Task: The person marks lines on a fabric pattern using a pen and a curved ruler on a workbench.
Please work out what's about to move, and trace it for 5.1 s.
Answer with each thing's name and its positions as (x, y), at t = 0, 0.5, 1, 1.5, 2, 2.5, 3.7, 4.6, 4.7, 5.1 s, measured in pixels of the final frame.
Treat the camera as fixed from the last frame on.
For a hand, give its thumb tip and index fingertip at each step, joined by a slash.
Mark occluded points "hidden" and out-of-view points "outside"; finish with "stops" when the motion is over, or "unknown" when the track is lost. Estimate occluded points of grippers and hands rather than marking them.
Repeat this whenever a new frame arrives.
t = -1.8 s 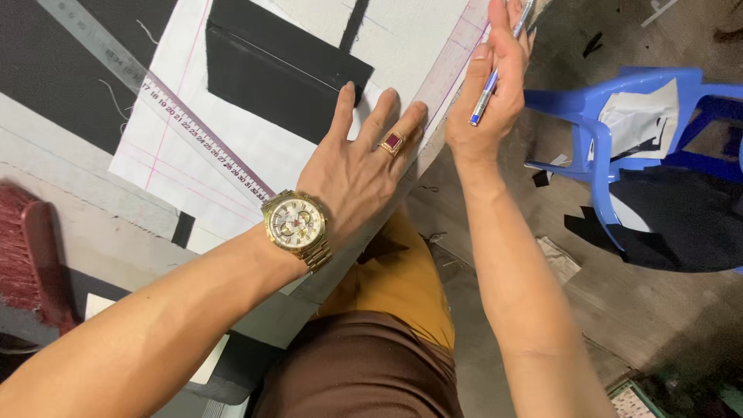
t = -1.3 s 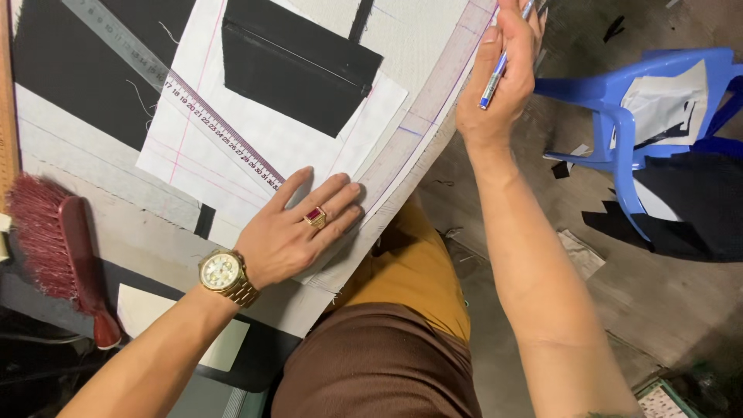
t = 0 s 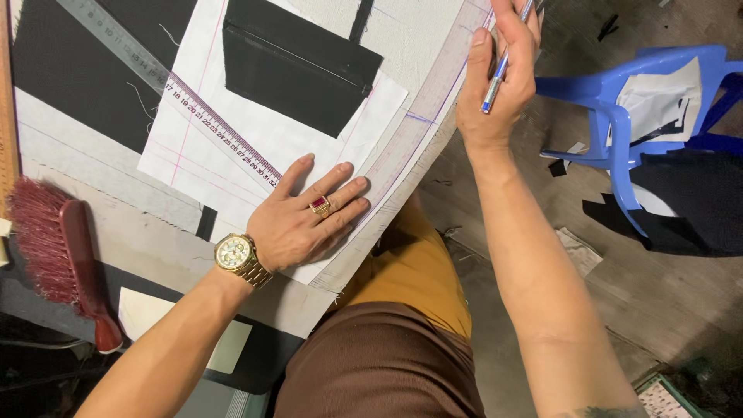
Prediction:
left hand: (353, 228)/(369, 197) (351, 223)/(369, 198) (343, 216)/(360, 197) (339, 216)/(355, 198) (340, 217)/(357, 199) (329, 206)/(360, 199) (334, 214)/(358, 204) (347, 219)/(367, 193) (347, 215)/(368, 193) (341, 214)/(368, 193)
right hand: (484, 40)/(499, 5) (486, 39)/(498, 12) (484, 40)/(491, 17) (484, 40)/(493, 13) (482, 42)/(490, 18) (483, 42)/(491, 20) (482, 45)/(486, 19) (485, 41)/(491, 29) (486, 40)/(492, 31) (486, 41)/(490, 35)

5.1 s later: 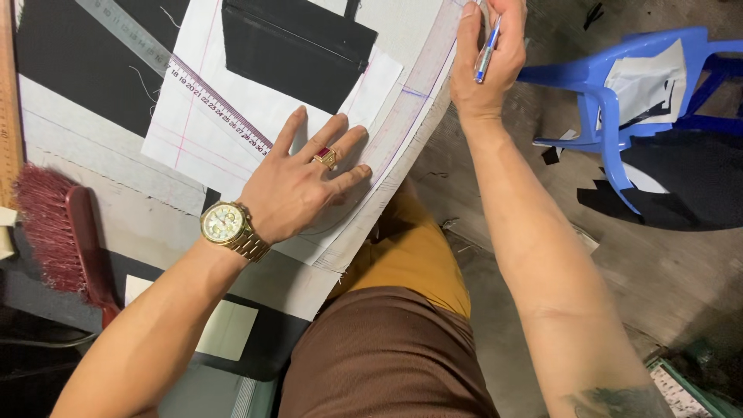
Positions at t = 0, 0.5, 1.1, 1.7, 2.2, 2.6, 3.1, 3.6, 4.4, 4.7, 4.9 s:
blue and silver pen: (493, 37) (490, 38) (486, 40) (485, 40) (490, 39) (490, 40) (488, 39) (505, 13) (505, 16) (498, 21) (498, 24)
left hand: (341, 188)/(367, 166) (335, 181)/(363, 167) (337, 179)/(363, 165) (356, 175)/(365, 152) (363, 178)/(380, 143) (375, 173)/(369, 157) (370, 159)/(392, 121) (374, 147)/(410, 104) (371, 150)/(412, 105) (342, 148)/(411, 104) (335, 162)/(404, 114)
right hand: (474, 8)/(478, 2) (471, 8)/(475, 12) (465, 9)/(469, 13) (464, 10)/(468, 12) (471, 11)/(482, 29) (470, 13)/(477, 29) (472, 12)/(476, 27) (480, 1)/outside (482, 2)/outside (477, 2)/outside (479, 0)/outside

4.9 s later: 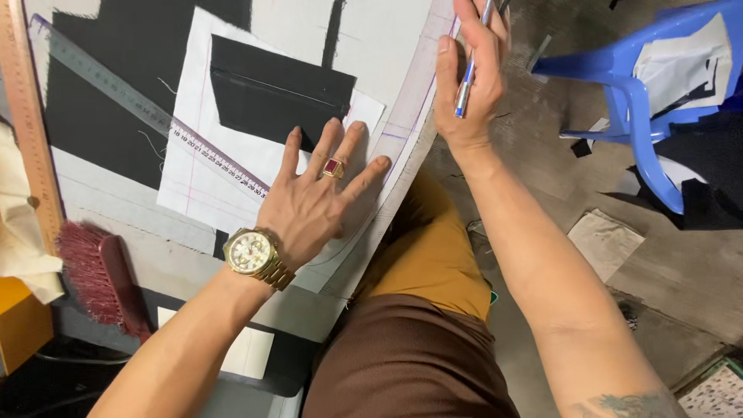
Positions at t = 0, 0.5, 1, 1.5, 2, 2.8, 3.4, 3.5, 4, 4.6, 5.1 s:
blue and silver pen: (471, 64) (470, 72) (464, 75) (464, 74) (466, 74) (465, 77) (463, 78) (463, 77) (462, 75) (467, 64) (464, 61)
left hand: (327, 204)/(386, 157) (347, 218)/(375, 176) (361, 197)/(386, 152) (360, 200)/(385, 154) (359, 201)/(386, 157) (356, 202)/(383, 158) (355, 201)/(378, 159) (354, 202)/(379, 158) (353, 183)/(381, 154) (356, 181)/(378, 153) (365, 182)/(383, 150)
right hand: (449, 43)/(461, 4) (450, 45)/(462, 18) (439, 42)/(446, 33) (439, 44)/(450, 37) (440, 48)/(453, 45) (441, 48)/(451, 46) (437, 49)/(447, 44) (439, 48)/(444, 43) (436, 52)/(444, 37) (442, 51)/(443, 25) (438, 50)/(440, 20)

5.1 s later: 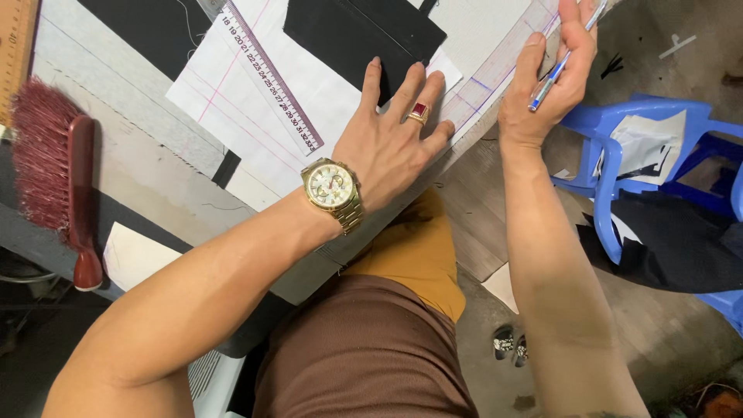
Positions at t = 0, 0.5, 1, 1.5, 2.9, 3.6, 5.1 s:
blue and silver pen: (564, 60) (566, 58) (568, 58) (552, 70) (556, 74) stops
left hand: (422, 147)/(448, 122) (429, 144)/(447, 122) (426, 152)/(456, 119) (416, 150)/(457, 123) (416, 156)/(450, 129) (416, 155)/(453, 127) (352, 203)/(386, 182)
right hand: (543, 41)/(562, 11) (541, 40)/(561, 11) (546, 38)/(572, 6) (541, 41)/(561, 24) (548, 39)/(556, 41) (574, 44)/(561, 39) (550, 36)/(556, 39)

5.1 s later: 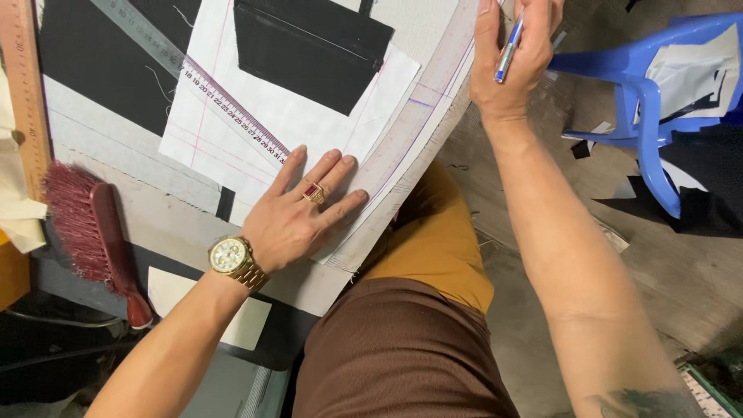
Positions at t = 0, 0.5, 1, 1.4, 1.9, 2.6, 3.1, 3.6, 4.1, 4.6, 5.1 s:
right hand: (493, 2)/(503, 2) (493, 6)/(499, 2) (498, 4)/(503, 14) (509, 3)/(503, 19) (517, 6)/outside (518, 5)/(508, 7) (518, 7)/(507, 4) (506, 2)/(508, 8) (498, 0)/(506, 1) (498, 2)/(509, 10) outside/(507, 3)

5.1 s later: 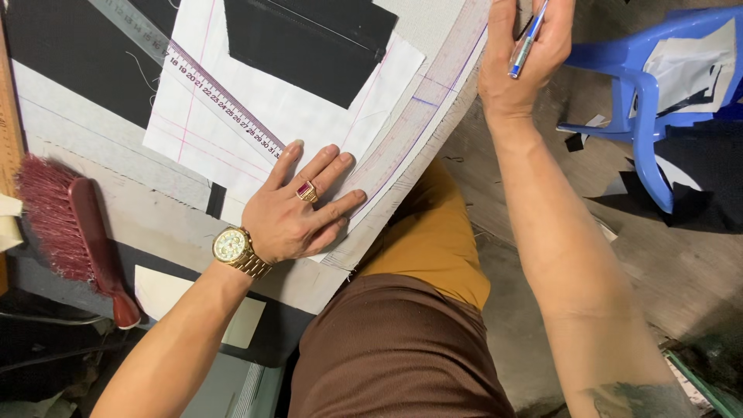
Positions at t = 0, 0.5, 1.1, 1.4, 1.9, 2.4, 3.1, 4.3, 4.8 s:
left hand: (344, 216)/(362, 191) (341, 217)/(361, 193) (342, 219)/(361, 193) (342, 218)/(361, 193) (348, 200)/(355, 198) (375, 189)/(374, 175) (374, 170)/(366, 178) (366, 161)/(372, 164) (368, 179)/(375, 165)

